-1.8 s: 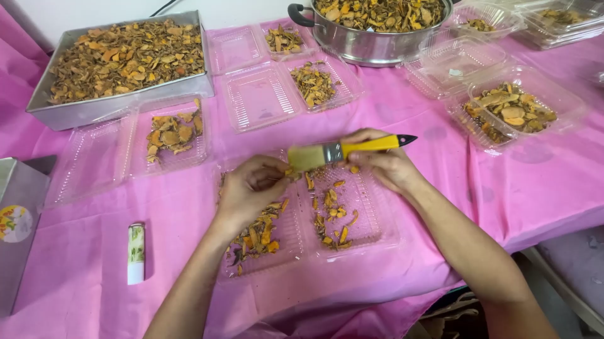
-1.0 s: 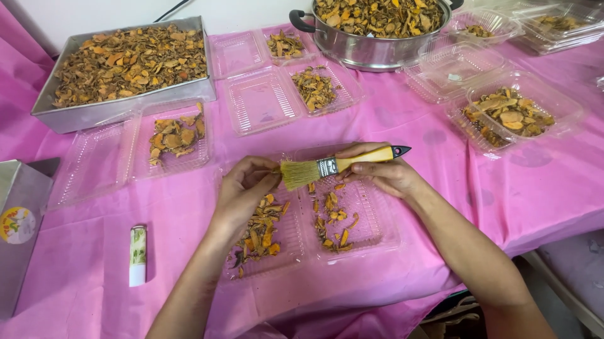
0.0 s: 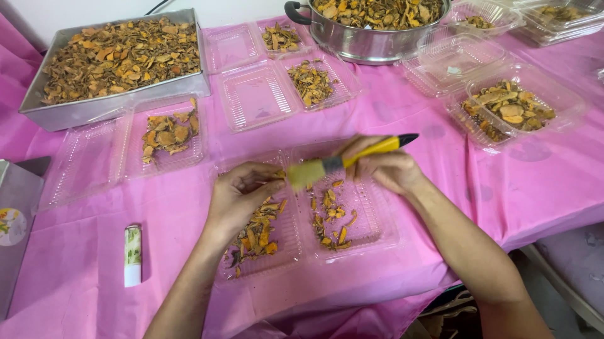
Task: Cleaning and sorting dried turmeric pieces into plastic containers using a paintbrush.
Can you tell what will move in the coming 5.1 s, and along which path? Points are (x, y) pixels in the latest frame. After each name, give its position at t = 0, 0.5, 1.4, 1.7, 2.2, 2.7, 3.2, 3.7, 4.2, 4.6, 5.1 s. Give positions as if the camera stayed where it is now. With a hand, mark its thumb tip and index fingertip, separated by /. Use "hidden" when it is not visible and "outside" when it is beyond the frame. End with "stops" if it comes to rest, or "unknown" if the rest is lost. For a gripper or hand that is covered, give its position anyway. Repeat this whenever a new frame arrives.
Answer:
yellow-handled paintbrush: (351, 158) (348, 158) (365, 142) (367, 141) (368, 141) (362, 147) (344, 155) (336, 160) (335, 173) (343, 162) (344, 166)
dried turmeric piece: (280, 174) (275, 170) (307, 195) hidden hidden hidden hidden hidden hidden hidden hidden
dried turmeric piece: hidden hidden hidden hidden (254, 200) (266, 171) (273, 170) (267, 169) (267, 178) (273, 178) (277, 188)
left hand: (281, 185)/(280, 171) (277, 178)/(274, 160) (301, 208)/(307, 187) (300, 214)/(316, 190) (269, 212)/(271, 190) (262, 179)/(259, 165) (268, 179)/(267, 166) (266, 178)/(263, 169) (265, 179)/(266, 173) (264, 183)/(264, 175) (269, 189)/(272, 181)
right hand: (363, 165)/(345, 156) (362, 160)/(339, 154) (382, 137)/(371, 137) (383, 134)/(370, 135) (384, 133)/(369, 131) (381, 142)/(362, 140) (357, 154)/(341, 151) (340, 164)/(324, 157) (342, 176)/(327, 173) (351, 166)/(336, 158) (352, 167)/(335, 163)

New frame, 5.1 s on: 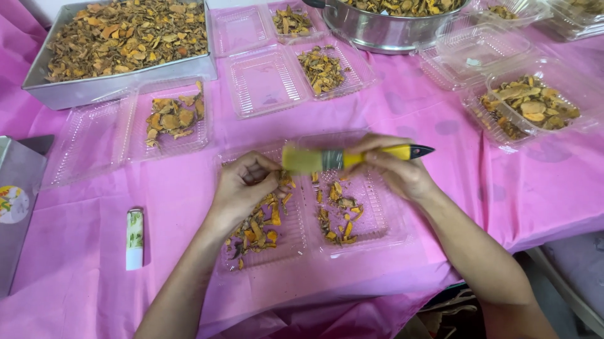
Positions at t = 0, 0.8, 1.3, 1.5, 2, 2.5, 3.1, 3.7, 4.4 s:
yellow-handled paintbrush: (357, 157) (380, 121) (370, 140) (366, 145) (353, 157) (355, 145) (354, 155) (358, 145) (377, 132)
dried turmeric piece: (285, 177) (381, 226) stops
dried turmeric piece: hidden hidden (260, 178) (264, 163) (276, 165) (281, 168) (280, 167) (280, 167) hidden
left hand: (278, 178)/(281, 170) (264, 235)/(265, 181) (269, 189)/(272, 172) (269, 172)/(262, 154) (279, 172)/(276, 160) (277, 167)/(280, 163) (275, 165)/(282, 162) (275, 164)/(283, 162) (283, 221)/(280, 184)
right hand: (365, 159)/(347, 154) (387, 118)/(372, 112) (377, 136)/(360, 132) (375, 142)/(358, 138) (362, 156)/(344, 152) (368, 151)/(348, 141) (363, 153)/(347, 147) (375, 141)/(353, 141) (407, 116)/(374, 124)

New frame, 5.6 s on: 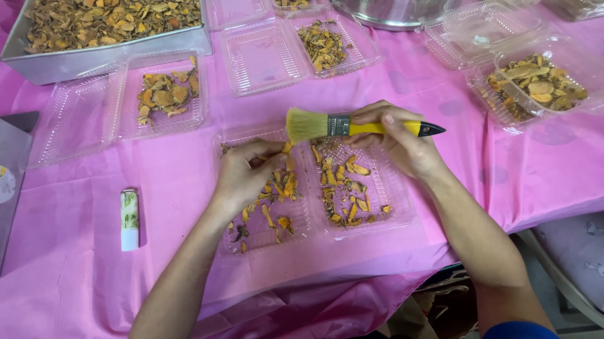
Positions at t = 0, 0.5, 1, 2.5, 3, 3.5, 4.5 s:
yellow-handled paintbrush: (363, 126) (370, 120) (376, 107) (368, 122) (382, 131) (391, 112) (364, 131)
left hand: (283, 157)/(286, 146) (287, 160)/(285, 139) (291, 167)/(316, 158) (285, 153)/(288, 143) (285, 150)/(285, 136) (294, 182)/(289, 151) (285, 153)/(283, 143)
right hand: (382, 117)/(356, 124) (393, 108)/(362, 113) (404, 91)/(369, 100) (390, 111)/(359, 118) (402, 111)/(378, 126) (414, 92)/(384, 101) (378, 124)/(353, 124)

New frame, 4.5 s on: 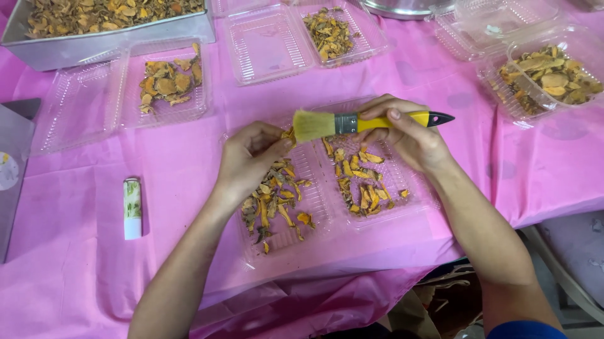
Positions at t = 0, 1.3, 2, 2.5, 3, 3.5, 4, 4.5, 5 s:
yellow-handled paintbrush: (371, 122) (370, 118) (369, 129) (375, 135) (383, 124) (381, 127) stops
thin dried turmeric sliver: (288, 136) (292, 136) (292, 134) (294, 137) (327, 180) (332, 189) (335, 191) (337, 196) hidden
left hand: (289, 144)/(287, 134) (290, 143)/(289, 132) (286, 141)/(284, 130) (290, 142)/(287, 131) (322, 177)/(330, 170) (324, 183)/(332, 180) (322, 185)/(336, 184) (324, 194)/(340, 187) (316, 196)/(342, 193)
right hand: (386, 115)/(360, 115) (389, 107)/(361, 114) (387, 112)/(359, 121) (399, 112)/(370, 128) (408, 102)/(377, 114) (406, 106)/(375, 118) stops

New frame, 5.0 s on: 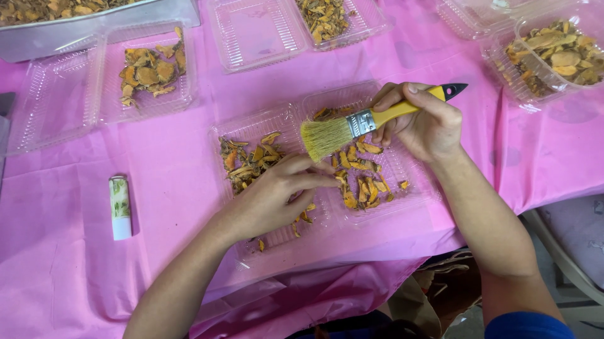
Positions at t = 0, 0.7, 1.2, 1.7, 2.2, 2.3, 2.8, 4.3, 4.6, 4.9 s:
yellow-handled paintbrush: (382, 117) (384, 113) (384, 113) (385, 114) (383, 115) (383, 115) (378, 120) (351, 113) (350, 110) (348, 107)
dried turmeric slice: hidden hidden hidden (277, 131) (271, 127) (272, 128) (276, 135) (265, 119) (260, 121) (255, 119)
left hand: (311, 190)/(338, 186) (281, 190)/(257, 137) (279, 188)/(271, 147) (272, 149)/(274, 138) (267, 145)/(269, 130) (267, 144)/(264, 128) (274, 142)/(270, 132) (268, 134)/(271, 122) (267, 133)/(267, 124) (264, 131)/(265, 122)
right hand: (408, 93)/(375, 107) (410, 89)/(377, 105) (411, 89)/(376, 105) (410, 89)/(376, 105) (408, 91)/(374, 107) (407, 91)/(374, 106) (399, 97)/(368, 112) (385, 115)/(358, 99) (383, 111)/(360, 105) (380, 110)/(359, 107)

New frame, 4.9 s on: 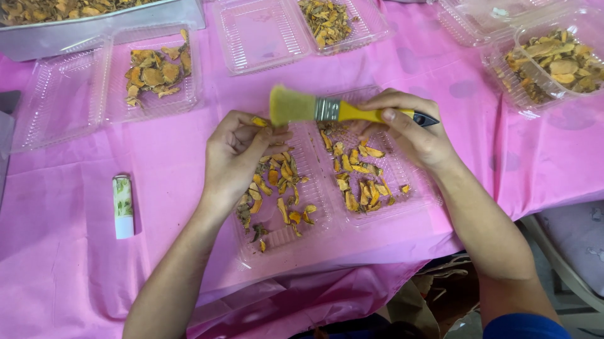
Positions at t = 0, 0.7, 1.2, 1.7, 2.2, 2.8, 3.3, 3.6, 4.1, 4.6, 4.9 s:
yellow-handled paintbrush: (352, 111) (374, 116) (363, 126) (372, 132) (358, 137) (359, 146) (395, 72) (404, 66) (396, 84) (390, 99) (387, 108)
dried turmeric slice: (261, 121) (271, 125) (273, 129) (276, 128) (266, 126) (263, 120) (276, 108) (353, 120) hidden hidden hidden
left hand: (268, 133)/(270, 124) (274, 132)/(276, 123) (273, 138)/(279, 127) (277, 141)/(280, 126) (271, 137)/(270, 122) (270, 129)/(270, 117) (286, 115)/(282, 101) (350, 133)/(361, 102) (288, 182)/(294, 150) (268, 138)/(275, 128) (265, 138)/(271, 127)
right hand: (383, 115)/(363, 111) (405, 108)/(383, 111) (392, 114)/(371, 118) (404, 117)/(381, 121) (385, 126)/(366, 128) (384, 132)/(366, 134) (429, 71)/(410, 68) (440, 64)/(416, 58) (429, 76)/(407, 74) (421, 87)/(397, 88) (418, 92)/(393, 94)

